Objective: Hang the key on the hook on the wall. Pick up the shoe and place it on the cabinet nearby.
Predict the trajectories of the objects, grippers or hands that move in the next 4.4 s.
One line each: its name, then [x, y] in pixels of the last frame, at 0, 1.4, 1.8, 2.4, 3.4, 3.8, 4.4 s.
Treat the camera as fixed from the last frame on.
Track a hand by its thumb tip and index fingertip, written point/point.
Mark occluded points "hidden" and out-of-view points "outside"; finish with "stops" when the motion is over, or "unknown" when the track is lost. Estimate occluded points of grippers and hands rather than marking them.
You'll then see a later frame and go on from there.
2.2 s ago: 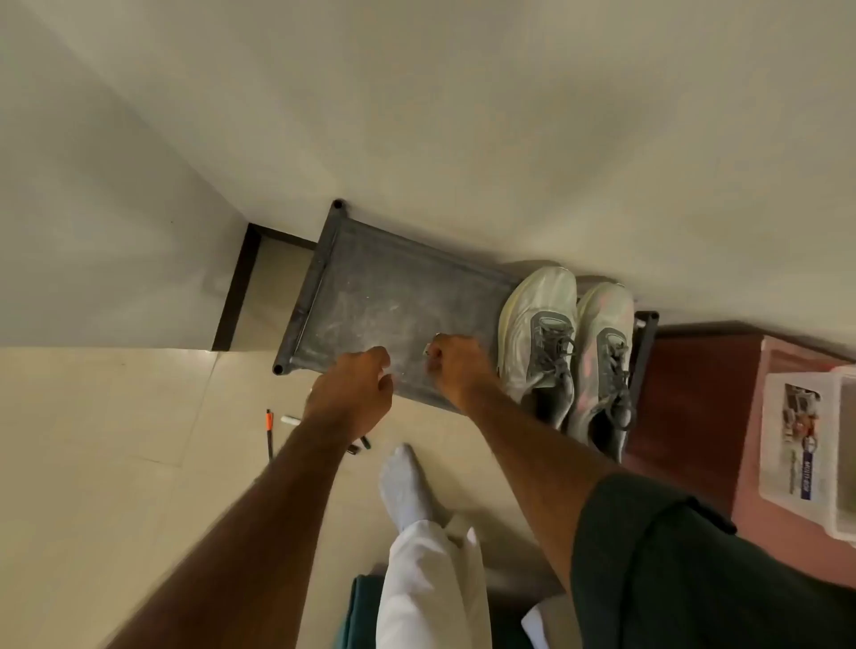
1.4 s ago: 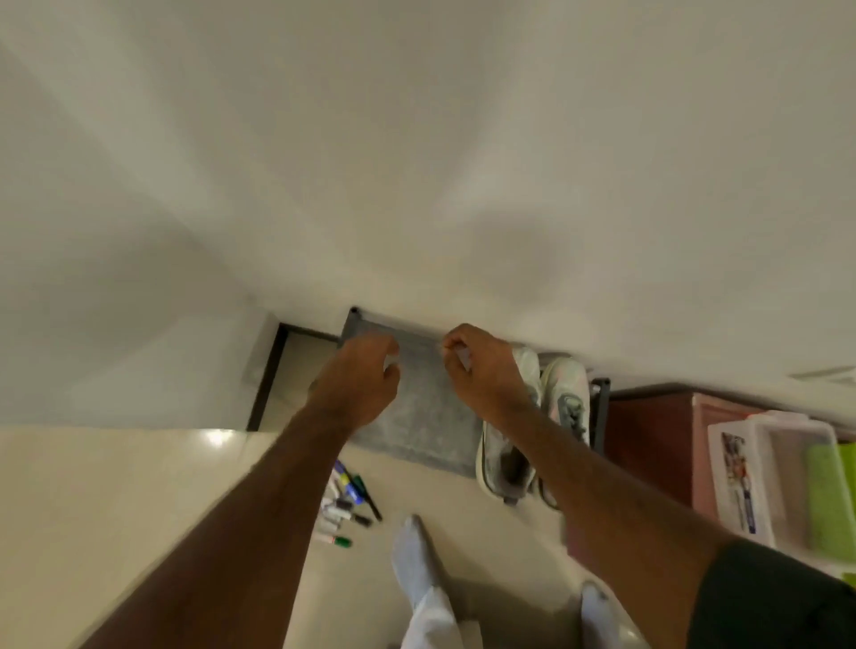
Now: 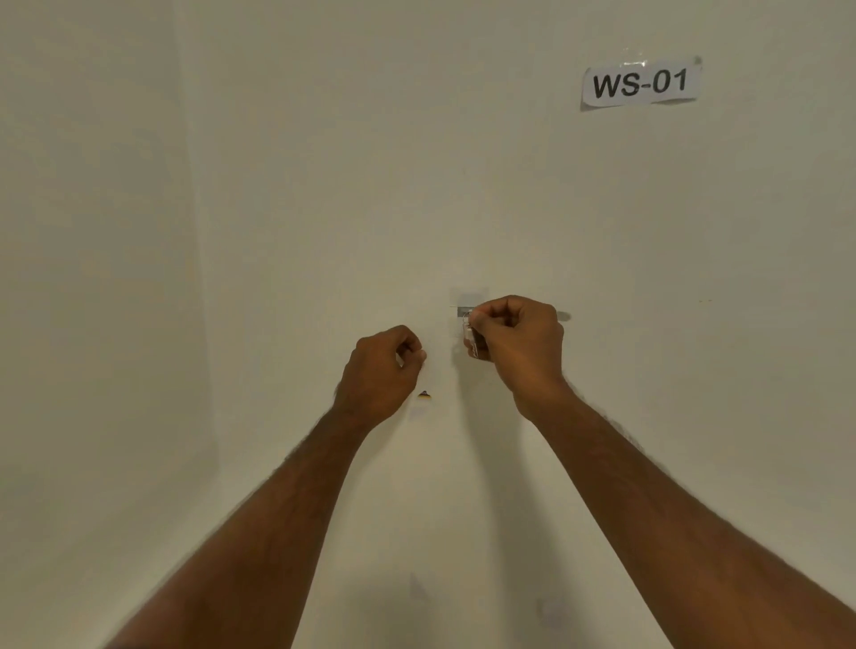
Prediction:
left hand: [422, 353]/[420, 359] outside outside outside unknown
right hand: [480, 320]/[475, 319] outside outside outside unknown

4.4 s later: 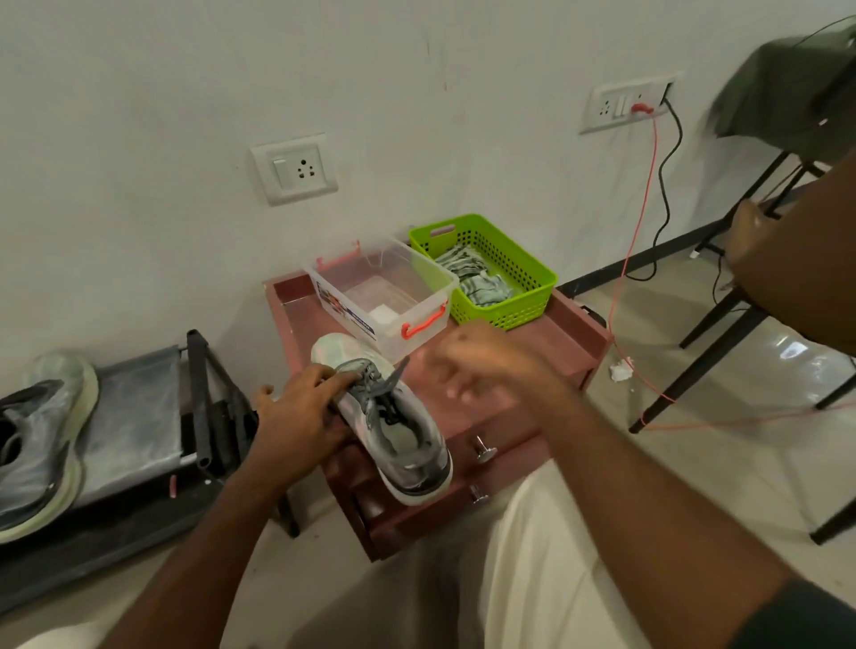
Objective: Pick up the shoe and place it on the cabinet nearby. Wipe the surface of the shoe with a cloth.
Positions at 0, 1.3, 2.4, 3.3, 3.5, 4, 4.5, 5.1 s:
grey sneaker: [383, 416] [380, 416] [353, 406] [336, 392] [334, 394] [339, 395] [332, 382] [332, 390]
striped cloth: [486, 288] [464, 331] [391, 391] [368, 328] [339, 363] [332, 362] [345, 409] [347, 396]
left hand: [361, 417]/[354, 368] [372, 446]/[353, 386] [374, 459]/[359, 454] [325, 432]/[327, 443] [324, 431]/[328, 438] [332, 431]/[327, 455] [322, 433]/[315, 458] [325, 436]/[319, 440]
right hand: [428, 370]/[436, 375] [464, 330]/[458, 323] [386, 406]/[371, 398] [375, 341]/[366, 327] [367, 381]/[325, 350] [354, 372]/[330, 365] [359, 404]/[321, 386] [367, 394]/[324, 377]

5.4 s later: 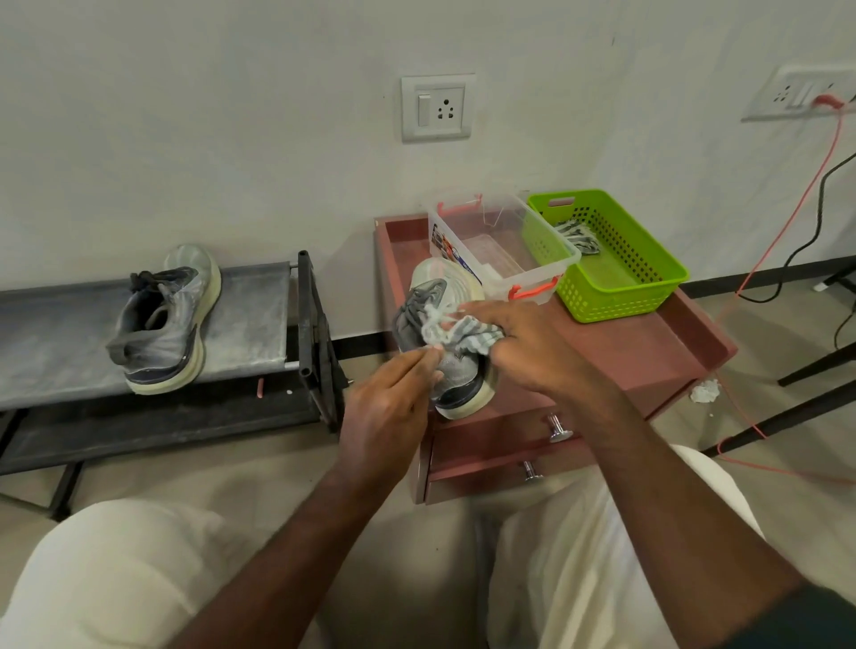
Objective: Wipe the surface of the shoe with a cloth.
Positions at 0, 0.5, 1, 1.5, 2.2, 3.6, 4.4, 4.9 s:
striped cloth: [461, 333] [457, 317] [449, 308] [448, 324] [459, 310] [483, 362] [478, 340] [478, 349]
left hand: [434, 371]/[435, 345] [444, 360]/[421, 344] [436, 361]/[431, 349] [436, 365]/[434, 352] [447, 367]/[439, 353] [462, 381]/[462, 394] [469, 385]/[468, 393] [472, 382]/[468, 387]
right hand: [470, 349]/[437, 326] [471, 350]/[447, 308] [472, 327]/[446, 288] [481, 336]/[445, 308] [481, 331]/[453, 303] [496, 381]/[467, 359] [485, 345]/[467, 314] [493, 363]/[477, 335]

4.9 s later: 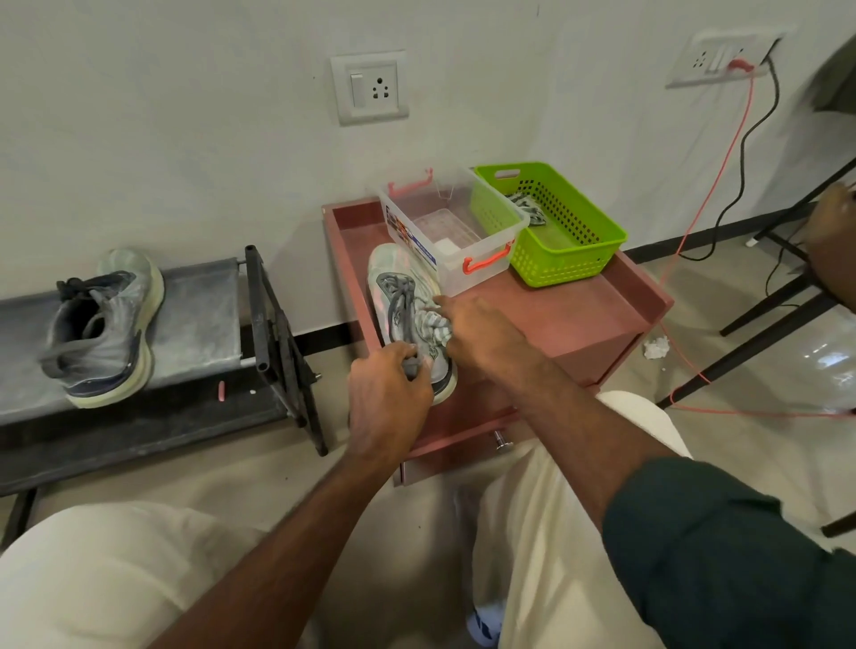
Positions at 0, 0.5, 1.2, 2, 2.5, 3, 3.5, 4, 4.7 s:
grey sneaker: [411, 320] [410, 321] [424, 336] [419, 334] [415, 321] [429, 346] [407, 343] [427, 311] [416, 303]
striped cloth: [432, 325] [447, 343] [482, 301] [453, 325] [456, 300] [475, 298] [478, 307] [492, 323] [464, 315]
left hand: [426, 356]/[423, 362] [429, 360]/[426, 371] [444, 381]/[437, 373] [451, 386]/[431, 371] [445, 384]/[448, 384] [429, 359]/[427, 357] [359, 343]/[362, 331] [426, 353]/[409, 295] [397, 339]/[392, 284]
right hand: [448, 337]/[431, 312] [471, 366]/[456, 366] [495, 317]/[482, 312] [463, 344]/[447, 345] [441, 307]/[436, 305] [464, 289]/[463, 285] [444, 322]/[447, 312] [477, 310]/[494, 313] [478, 344]/[467, 300]

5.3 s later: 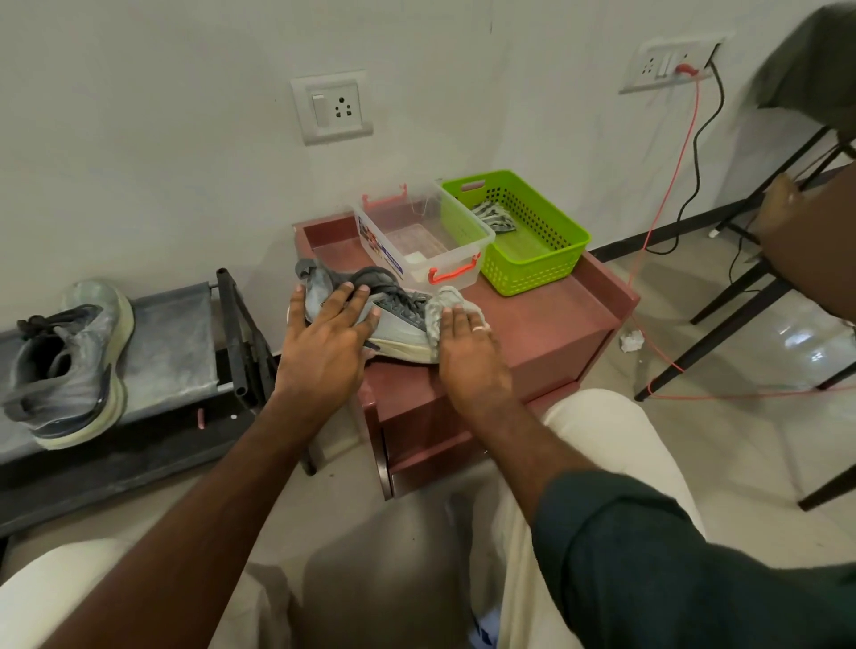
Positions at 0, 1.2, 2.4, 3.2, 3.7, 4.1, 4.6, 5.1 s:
striped cloth: [447, 310] [424, 312] [472, 293] [464, 308] [462, 311] [451, 334] [427, 333] [483, 334]
left hand: [367, 348]/[373, 306] [365, 342]/[373, 312] [363, 343]/[371, 311] [363, 343]/[374, 313] [365, 342]/[374, 312] [366, 338]/[374, 314] [370, 339]/[376, 316] [347, 331]/[358, 303]
right hand: [457, 340]/[460, 302] [462, 338]/[428, 293] [490, 309]/[476, 268] [469, 342]/[454, 322] [476, 325]/[461, 298] [468, 330]/[445, 322] [441, 359]/[412, 323] [479, 329]/[470, 332]

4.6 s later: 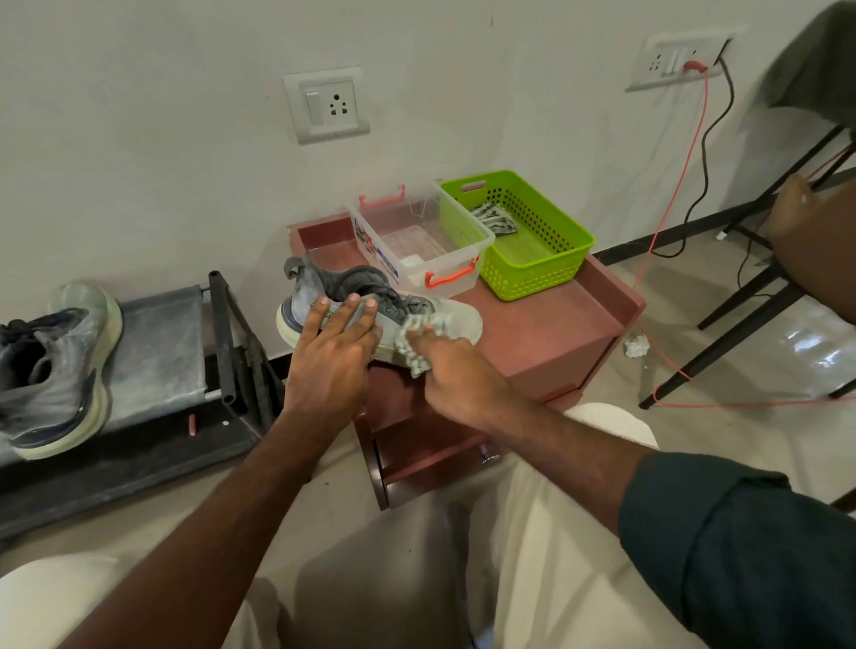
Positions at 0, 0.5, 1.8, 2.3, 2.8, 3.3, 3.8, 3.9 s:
grey sneaker: [381, 317] [395, 321] [324, 292] [436, 333] [448, 315] [443, 317] [438, 317] [428, 320]
striped cloth: [423, 339] [482, 339] [456, 309] [528, 292] [402, 334] [404, 336] [417, 337] [367, 371]
left hand: [362, 345]/[370, 320] [339, 336]/[351, 306] [263, 342]/[246, 284] [376, 399]/[378, 344] [377, 384]/[371, 348] [369, 391]/[362, 346] [363, 387]/[363, 347] [359, 387]/[362, 360]
right hand: [436, 366]/[407, 328] [477, 335]/[468, 337] [466, 314]/[450, 284] [532, 292]/[521, 267] [429, 369]/[398, 328] [434, 369]/[394, 313] [446, 380]/[420, 322] [421, 403]/[381, 353]

